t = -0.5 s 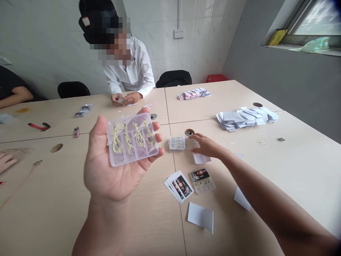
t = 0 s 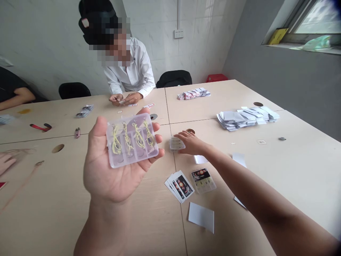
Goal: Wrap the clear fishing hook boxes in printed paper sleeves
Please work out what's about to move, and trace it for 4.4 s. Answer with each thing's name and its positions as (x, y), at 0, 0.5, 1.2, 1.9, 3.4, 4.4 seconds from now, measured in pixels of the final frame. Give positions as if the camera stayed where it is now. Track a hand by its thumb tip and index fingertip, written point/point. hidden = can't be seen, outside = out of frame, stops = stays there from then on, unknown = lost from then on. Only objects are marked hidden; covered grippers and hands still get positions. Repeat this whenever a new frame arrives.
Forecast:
clear fishing hook box: hidden hidden hidden hidden (187, 144) (177, 146)
stack of clear hook boxes: (177, 144) (177, 144) (172, 144) (173, 144) (165, 147) (165, 147)
left hand: (105, 116)/(146, 110) (104, 115)/(146, 110) (102, 118)/(142, 109) (101, 115)/(144, 109) (99, 113)/(142, 110) (97, 112)/(147, 113)
right hand: (176, 147)/(174, 138) (176, 147)/(175, 140) (172, 147)/(171, 140) (172, 149)/(171, 141) (186, 147)/(184, 140) (200, 167)/(195, 162)

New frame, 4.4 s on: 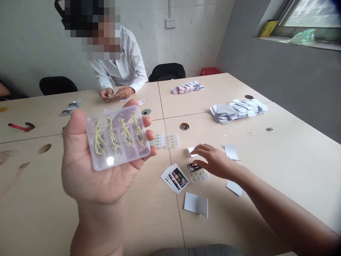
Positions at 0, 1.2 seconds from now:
clear fishing hook box: (118, 137) (111, 135)
left hand: (80, 105)/(136, 104) (67, 105)/(119, 93)
right hand: (194, 159)/(190, 155) (202, 178)/(195, 159)

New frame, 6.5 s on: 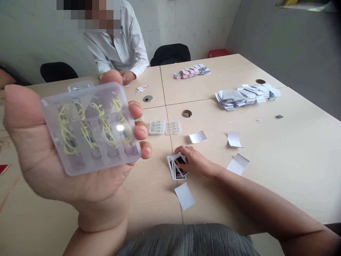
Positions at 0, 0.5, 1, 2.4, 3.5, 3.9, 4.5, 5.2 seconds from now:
fanned stack of printed sleeves: (177, 166) (179, 157) (182, 152) (191, 153) (191, 159) stops
black printed paper sleeve: (181, 166) (182, 156) (186, 150) (194, 150) (196, 144) (195, 146) (194, 146) (188, 152)
right hand: (174, 162)/(174, 156) (178, 153)/(176, 145) (181, 146)/(181, 139) (189, 149)/(190, 141) (194, 144)/(196, 148) (192, 145)/(200, 150) (192, 147)/(194, 142) (188, 146)/(196, 139)

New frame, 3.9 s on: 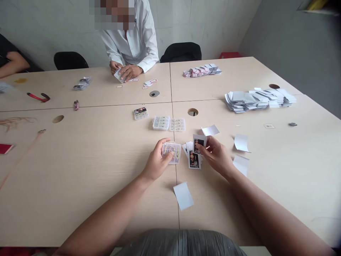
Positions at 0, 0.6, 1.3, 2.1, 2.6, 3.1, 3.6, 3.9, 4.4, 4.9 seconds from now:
clear fishing hook box: (172, 153) (172, 153) (172, 156) hidden hidden hidden hidden hidden hidden (174, 147)
black printed paper sleeve: (199, 144) (199, 145) (192, 149) (188, 163) (186, 167) (186, 164) (188, 167) (191, 168) (190, 156) (190, 160)
left hand: (173, 150)/(172, 141) (175, 149)/(173, 141) (178, 151)/(177, 141) (184, 160)/(185, 151) (187, 161)/(191, 158) (188, 160)/(186, 160) (186, 158)/(185, 162) (186, 158)/(184, 162) (188, 164)/(187, 166) (189, 168)/(190, 170)
right hand: (197, 143)/(204, 149) (196, 145)/(199, 140) (193, 143)/(201, 137) (192, 158)/(193, 153) (192, 161)/(195, 160) (192, 159)/(195, 163) (192, 157)/(197, 162) (193, 155)/(198, 159) (190, 163)/(192, 162) (191, 166)/(191, 166)

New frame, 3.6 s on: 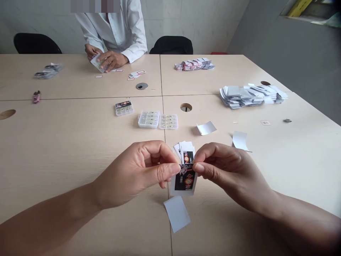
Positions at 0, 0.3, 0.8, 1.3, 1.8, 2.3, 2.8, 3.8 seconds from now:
black printed paper sleeve: (184, 179) (188, 180) (185, 163) (186, 168) (185, 167) (186, 166) (186, 167) (184, 176)
left hand: (181, 166)/(180, 173) (180, 166)/(178, 172) (184, 173)/(182, 177) (184, 179)/(186, 182) (182, 180)/(181, 186) (188, 181)/(180, 182) (190, 176)/(187, 176) (181, 164)/(188, 167)
right hand: (190, 164)/(196, 172) (191, 161)/(197, 167) (187, 172)/(189, 171) (188, 176)/(188, 177) (190, 174)/(192, 181) (193, 175)/(193, 181) (193, 175)/(194, 180) (189, 172)/(185, 155)

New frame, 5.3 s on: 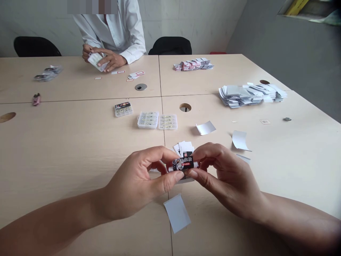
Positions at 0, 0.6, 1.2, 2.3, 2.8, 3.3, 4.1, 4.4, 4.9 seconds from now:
clear fishing hook box: hidden hidden hidden (164, 157) (167, 160) (171, 158) (169, 171) (168, 174) (168, 178)
black printed paper sleeve: (183, 165) (183, 165) (183, 166) (184, 157) (186, 172) (185, 174) (178, 188) (178, 188) (178, 194)
left hand: (182, 172)/(184, 171) (182, 173)/(187, 172) (180, 173)/(181, 174) (166, 170)/(172, 148) (168, 184)/(175, 130) (166, 153)/(179, 136) (160, 156)/(178, 159) (160, 156)/(177, 159) (161, 156)/(176, 162)
right hand: (188, 171)/(194, 166) (187, 170)/(193, 171) (187, 171)/(195, 175) (187, 149)/(189, 153) (189, 164)/(190, 168) (189, 169)/(192, 173) (189, 187)/(181, 187) stops

